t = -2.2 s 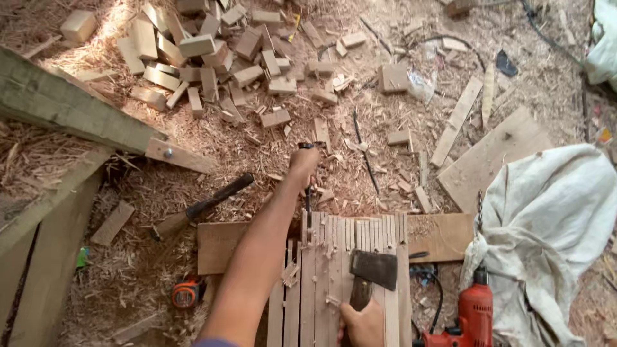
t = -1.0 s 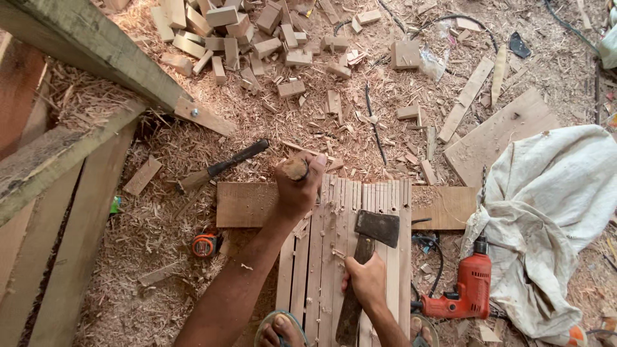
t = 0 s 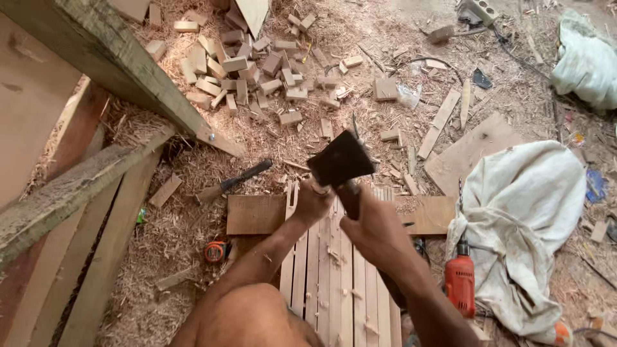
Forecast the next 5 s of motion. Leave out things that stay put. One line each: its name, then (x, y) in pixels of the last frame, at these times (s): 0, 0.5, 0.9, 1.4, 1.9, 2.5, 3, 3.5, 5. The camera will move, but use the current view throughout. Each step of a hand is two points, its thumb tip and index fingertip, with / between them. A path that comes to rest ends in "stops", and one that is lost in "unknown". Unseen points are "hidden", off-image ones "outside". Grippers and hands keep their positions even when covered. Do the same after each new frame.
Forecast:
hatchet with dark wooden handle: (351, 195) (346, 199) (332, 202) (375, 234) (393, 210) (366, 267) (364, 264) (364, 265) (345, 263)
narrow chisel with black handle: (318, 187) (315, 189) (319, 190) (323, 191) (318, 194) (316, 234) (316, 217) (317, 240) (335, 160)
left hand: (331, 185)/(336, 190) (348, 197)/(342, 191) (338, 216)/(332, 217) (337, 184)/(330, 195) (335, 194)/(326, 205) (339, 221)/(331, 233) (340, 236)/(325, 241) (338, 238)/(325, 245) (295, 119)/(284, 145)
right hand: (347, 213)/(358, 190) (338, 220)/(344, 203) (334, 217)/(343, 206) (358, 248)/(361, 257) (365, 221)/(372, 217) (349, 272)/(352, 285) (349, 269)/(349, 288) (350, 269)/(349, 284) (331, 264)/(336, 276)

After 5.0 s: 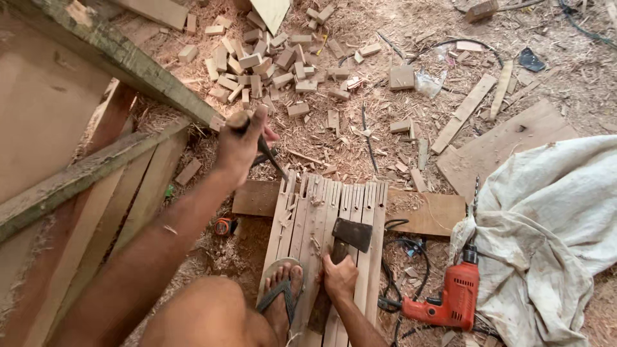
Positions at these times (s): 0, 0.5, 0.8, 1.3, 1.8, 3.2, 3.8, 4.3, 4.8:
hatchet with dark wooden handle: (340, 253) (371, 278) (382, 289) (365, 268) (375, 230) (333, 193) (340, 208) (342, 190) (331, 186)
narrow chisel with black handle: (260, 145) (262, 131) (305, 146) stops
wide chisel with metal-capped wooden handle: (260, 158) (260, 158) (260, 158) (250, 175) (219, 152) (304, 174) (313, 175) (307, 160) (310, 168)
left hand: (257, 109)/(259, 133) (258, 122)/(266, 137) (320, 154)/(317, 154) (233, 178)/(240, 184) (244, 151)/(248, 153) (334, 177)/(332, 166) (335, 163)/(334, 171) (332, 161)/(330, 165) (340, 166)/(338, 162)
right hand: (326, 252)/(330, 264) (347, 280)/(368, 283) (358, 290)/(365, 295) (348, 270)/(351, 281) (353, 236)/(363, 231) (315, 199)/(328, 193) (326, 221)/(342, 215) (324, 206)/(343, 193) (317, 191)/(330, 175)

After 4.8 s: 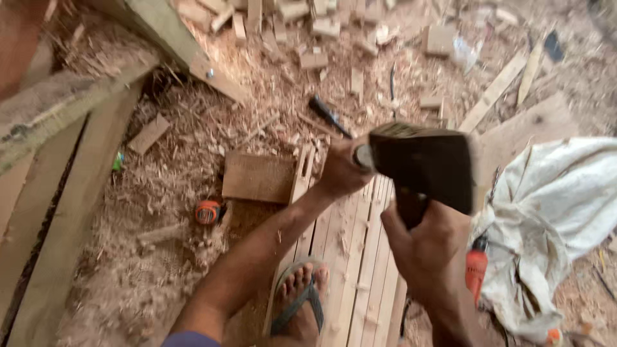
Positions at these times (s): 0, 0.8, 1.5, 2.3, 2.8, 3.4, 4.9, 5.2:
hatchet with dark wooden handle: (413, 196) (464, 215) (418, 226) (467, 245) (378, 205) (427, 212) (441, 204) (366, 183)
wide chisel with metal-capped wooden handle: (362, 157) (368, 150) (362, 112) (361, 175) (354, 169) (347, 162) (351, 142) (348, 150)
left hand: (387, 152)/(383, 147) (387, 149)/(380, 151) (377, 127)/(375, 101) (377, 169)/(366, 173) (354, 183)/(353, 156) (363, 156)/(356, 162) (364, 135)/(359, 142) (367, 140)/(363, 130)
right hand: (393, 200)/(408, 179) (423, 213)/(442, 211) (392, 235)/(398, 238) (417, 245)/(427, 245) (363, 225)/(376, 208) (404, 230)/(415, 224) (414, 218)/(423, 210) (363, 205)/(374, 192)

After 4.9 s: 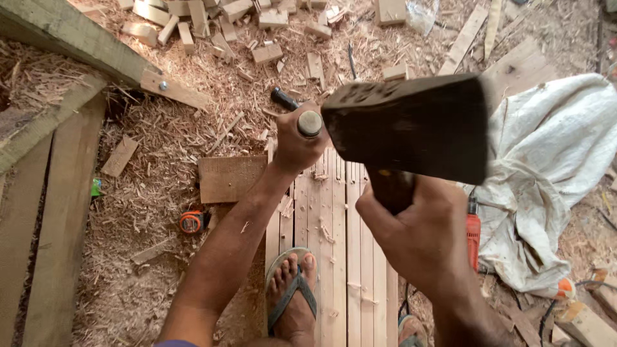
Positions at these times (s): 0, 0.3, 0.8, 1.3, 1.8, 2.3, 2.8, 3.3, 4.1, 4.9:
hatchet with dark wooden handle: (393, 169) (330, 164) (365, 167) (375, 178) (369, 219) (372, 233) (370, 224) (367, 215) (326, 78) (379, 45)
narrow chisel with black handle: (290, 103) (290, 103) (290, 103) (290, 103) (290, 103) (303, 102) (267, 44) (277, 89) (306, 98) (301, 103)
wide chisel with metal-capped wooden handle: (308, 126) (307, 135) (305, 149) (270, 109) (208, 101) (222, 92) stops
left hand: (325, 117)/(322, 125) (327, 122)/(322, 113) (325, 144)/(322, 143) (294, 88)/(296, 97) (196, 56)/(182, 58) (288, 109)/(285, 118) (289, 75)/(283, 70) (309, 97)/(310, 114) (330, 97)/(327, 103) (323, 75)/(323, 84)
right hand: (368, 188)/(379, 179) (330, 186)/(341, 171) (340, 179)/(349, 173) (356, 197)/(361, 200) (355, 229)/(357, 235) (354, 241)/(359, 242) (354, 231)/(357, 236) (354, 225)/(357, 228) (328, 98)/(334, 77) (375, 86)/(384, 74)

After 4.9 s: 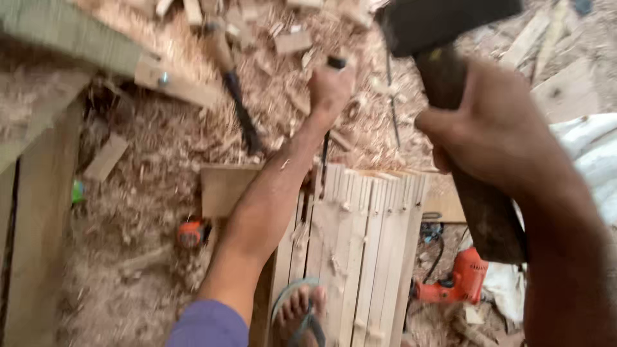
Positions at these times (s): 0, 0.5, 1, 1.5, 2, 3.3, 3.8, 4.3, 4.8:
hatchet with dark wooden handle: (445, 77) (417, 70) (410, 142) (382, 257) (376, 258) (442, 242) (403, 213) (386, 216) (360, 206)
narrow chisel with black handle: (330, 120) (327, 123) (328, 126) (323, 136) (322, 130) (344, 174) (329, 167) (326, 178) (324, 204)
left hand: (350, 76)/(348, 85) (346, 82)/(343, 91) (346, 88)/(346, 99) (338, 104)/(341, 109) (340, 97)/(344, 100) (361, 153)/(362, 162) (350, 154)/(351, 159) (348, 168)/(347, 171) (349, 163)/(341, 160)
right hand: (431, 128)/(441, 111) (412, 116)/(419, 100) (398, 179)/(405, 173) (363, 272)/(365, 286) (362, 268)/(364, 271) (411, 257)/(423, 253) (394, 252)/(410, 214) (377, 257)/(390, 224) (354, 238)/(366, 213)

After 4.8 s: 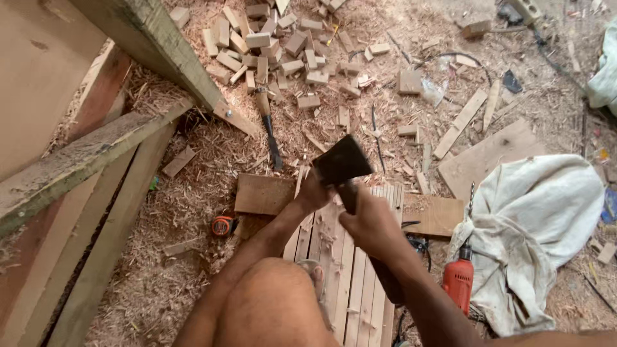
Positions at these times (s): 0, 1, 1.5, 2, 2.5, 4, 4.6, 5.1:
hatchet with dark wooden handle: (349, 193) (380, 214) (494, 203) (369, 219) (391, 201) (378, 236) (373, 244) (374, 247)
narrow chisel with black handle: (325, 198) (321, 237) (336, 185) (337, 150) (333, 164) (335, 177) (315, 158) (328, 168)
left hand: (344, 172)/(339, 172) (349, 227)/(335, 234) (354, 180)/(342, 193) (350, 144)/(347, 152) (348, 164)/(343, 174) (356, 171)/(347, 183) (336, 146)/(329, 160) (347, 157)/(344, 171)
right hand: (344, 215)/(354, 200) (368, 230)/(373, 226) (396, 191)/(399, 193) (359, 236)/(364, 232) (375, 217)/(380, 226) (364, 247)/(365, 257) (359, 254)/(358, 260) (360, 258)/(362, 260)

